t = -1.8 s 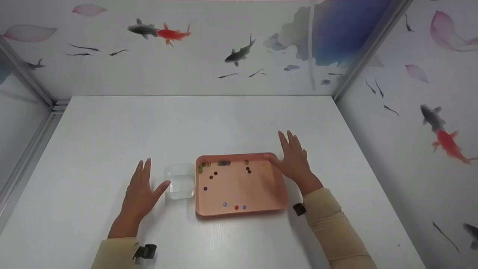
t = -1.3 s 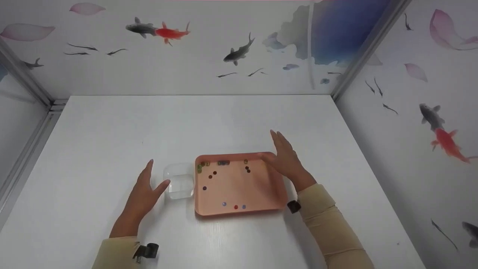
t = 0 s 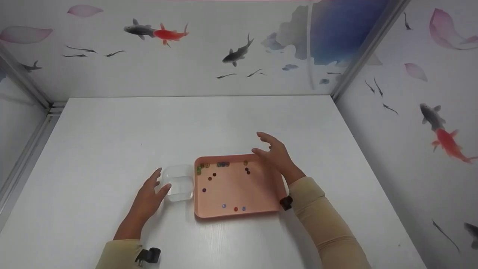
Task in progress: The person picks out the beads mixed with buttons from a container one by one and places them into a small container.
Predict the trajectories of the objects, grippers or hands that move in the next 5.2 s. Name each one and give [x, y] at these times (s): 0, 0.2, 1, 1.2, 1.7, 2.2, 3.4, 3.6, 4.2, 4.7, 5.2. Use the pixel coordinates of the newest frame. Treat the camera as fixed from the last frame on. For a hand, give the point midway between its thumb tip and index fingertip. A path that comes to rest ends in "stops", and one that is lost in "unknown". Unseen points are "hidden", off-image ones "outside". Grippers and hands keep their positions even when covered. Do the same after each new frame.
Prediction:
right hand: [258, 142] [257, 143] [254, 150] [254, 152] [253, 156] [251, 158] [250, 164] [250, 164] [247, 165] stops

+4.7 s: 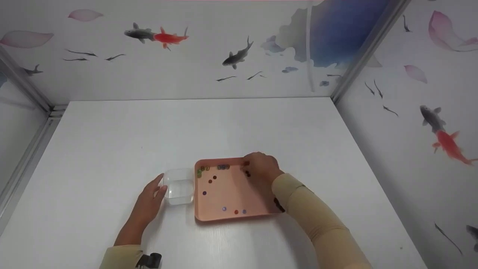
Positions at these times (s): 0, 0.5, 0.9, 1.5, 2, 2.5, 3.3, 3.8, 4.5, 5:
small yellowish glass bead: [243, 167] [243, 167] [243, 164] [240, 160] [232, 159] [222, 160] [203, 164] [189, 169] [175, 176] [168, 182]
right hand: [245, 167] [246, 167] [245, 166] [242, 162] [236, 159] [226, 158] [210, 161] [200, 166] [188, 172] [184, 176]

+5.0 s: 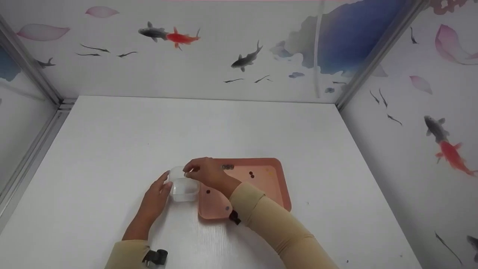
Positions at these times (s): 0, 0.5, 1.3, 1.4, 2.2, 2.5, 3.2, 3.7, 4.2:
small yellowish glass bead: [185, 174] [181, 177] [184, 199] [184, 199] [184, 199] [184, 199] [184, 199] [184, 199] hidden
right hand: [189, 174] [187, 176] [189, 174] [190, 173] [197, 168] [201, 167] [215, 162] [225, 158] [231, 155]

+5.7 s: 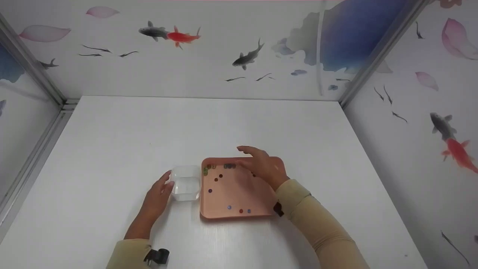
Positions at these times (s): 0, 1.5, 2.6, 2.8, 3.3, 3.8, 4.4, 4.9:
right hand: [241, 156] [238, 163] stops

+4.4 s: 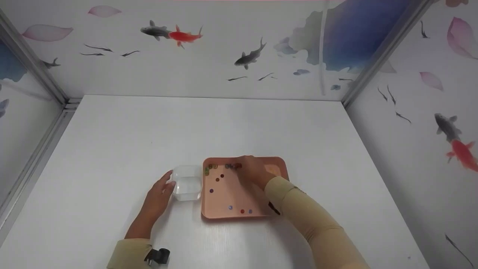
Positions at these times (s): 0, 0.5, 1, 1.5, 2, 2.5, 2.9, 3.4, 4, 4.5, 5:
small greenish glass bead: [235, 166] [234, 165] [233, 161] [234, 156] [235, 153] [231, 151] [228, 150] [222, 152] [214, 156] [207, 159] [200, 162]
right hand: [239, 166] [239, 165] [237, 162] [237, 157] [238, 153] [235, 150] [231, 150] [226, 151] [218, 154] [212, 158] [204, 161]

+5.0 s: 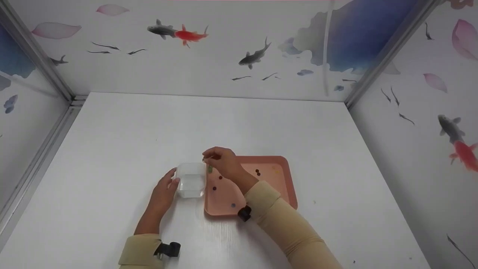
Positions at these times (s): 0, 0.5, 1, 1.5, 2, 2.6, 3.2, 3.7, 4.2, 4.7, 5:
small greenish glass bead: [204, 159] [198, 163] [194, 167] [191, 172] [190, 175] [190, 176] [183, 187] stops
right hand: [208, 159] [202, 163] [198, 167] [195, 172] [194, 174] [195, 177] [195, 176] [195, 173] [197, 170] [200, 168] [202, 167]

